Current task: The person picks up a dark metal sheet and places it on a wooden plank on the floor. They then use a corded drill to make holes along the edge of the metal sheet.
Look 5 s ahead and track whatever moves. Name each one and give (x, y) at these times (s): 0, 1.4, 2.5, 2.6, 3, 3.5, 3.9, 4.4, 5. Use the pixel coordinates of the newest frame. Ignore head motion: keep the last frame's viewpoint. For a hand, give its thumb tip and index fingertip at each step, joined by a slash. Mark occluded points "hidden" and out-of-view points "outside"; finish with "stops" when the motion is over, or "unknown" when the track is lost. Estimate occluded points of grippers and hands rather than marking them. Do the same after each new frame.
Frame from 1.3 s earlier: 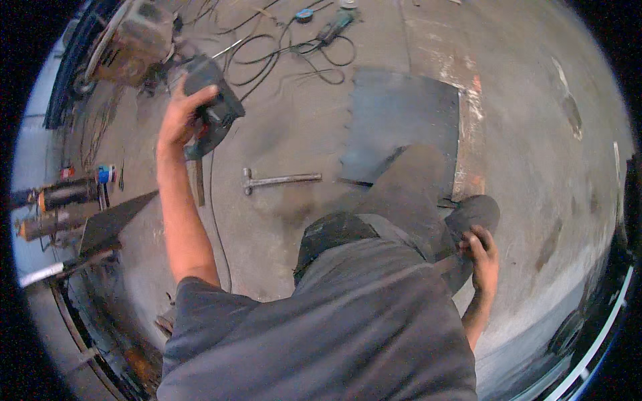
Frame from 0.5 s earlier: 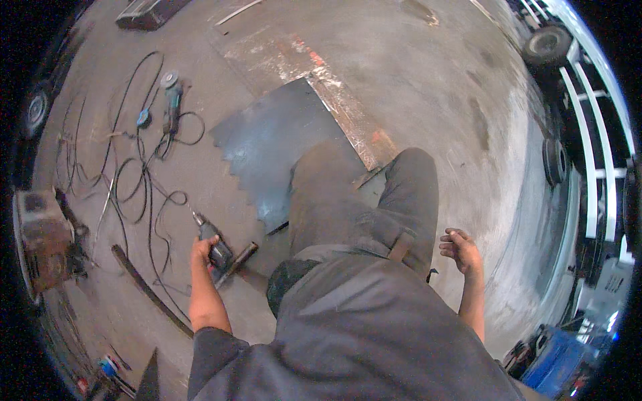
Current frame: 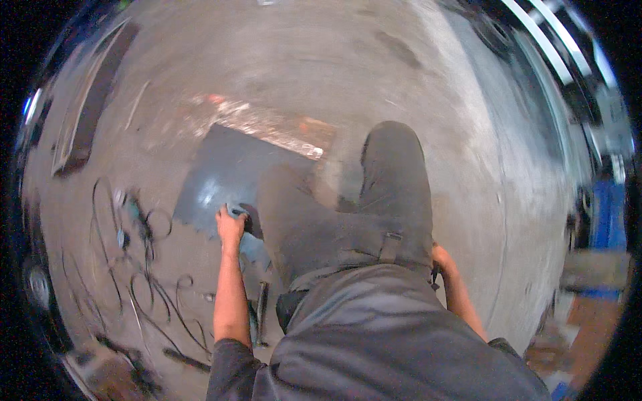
left hand: (242, 218)/(221, 206) (317, 189)/(309, 182) (503, 293)/(501, 286) (497, 291)/(494, 285) (451, 299)/(450, 295) (438, 320)/(437, 317) (446, 319)/(440, 318) (440, 392)/(439, 387) outside
right hand: (422, 248)/(419, 244) (330, 377)/(327, 373) (343, 368)/(340, 370) (338, 371)/(335, 372) (337, 376)/(335, 376) outside outside outside outside

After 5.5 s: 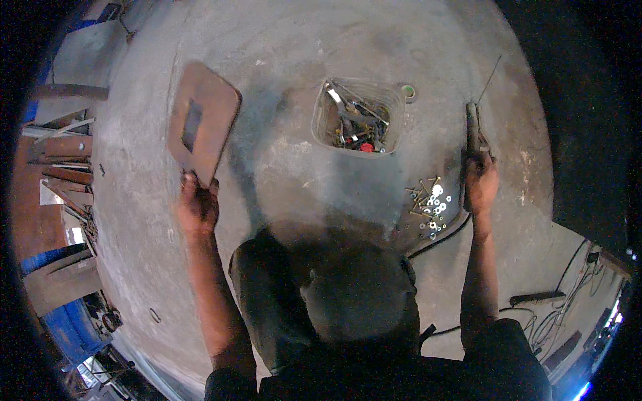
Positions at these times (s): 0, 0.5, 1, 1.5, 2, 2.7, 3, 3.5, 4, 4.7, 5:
brown welding face shield: (201, 123) (294, 174) (283, 168) stops
small silver wrench: hidden hidden hidden hidden (330, 86) (302, 112) (304, 114) (319, 119) (325, 122) (331, 117) (330, 116)
left hand: (191, 173)/(194, 161) (294, 220)/(296, 218) (283, 199)/(281, 191) (308, 147)/(307, 132) (320, 122)/(305, 93) (320, 113)/(317, 108) (323, 116)/(315, 107) (336, 128)/(322, 120) (337, 134)/(323, 124) (342, 124)/(329, 117) (339, 122)/(327, 119)
right hand: (472, 163)/(481, 150) (368, 114)/(365, 106) (369, 120)/(359, 101) (365, 117)/(364, 114) (336, 103)/(328, 91) (355, 139)/(361, 135) (334, 138)/(341, 136) (345, 145)/(352, 143) (356, 139)/(357, 136) (344, 133)/(348, 126) (363, 129)/(366, 118)

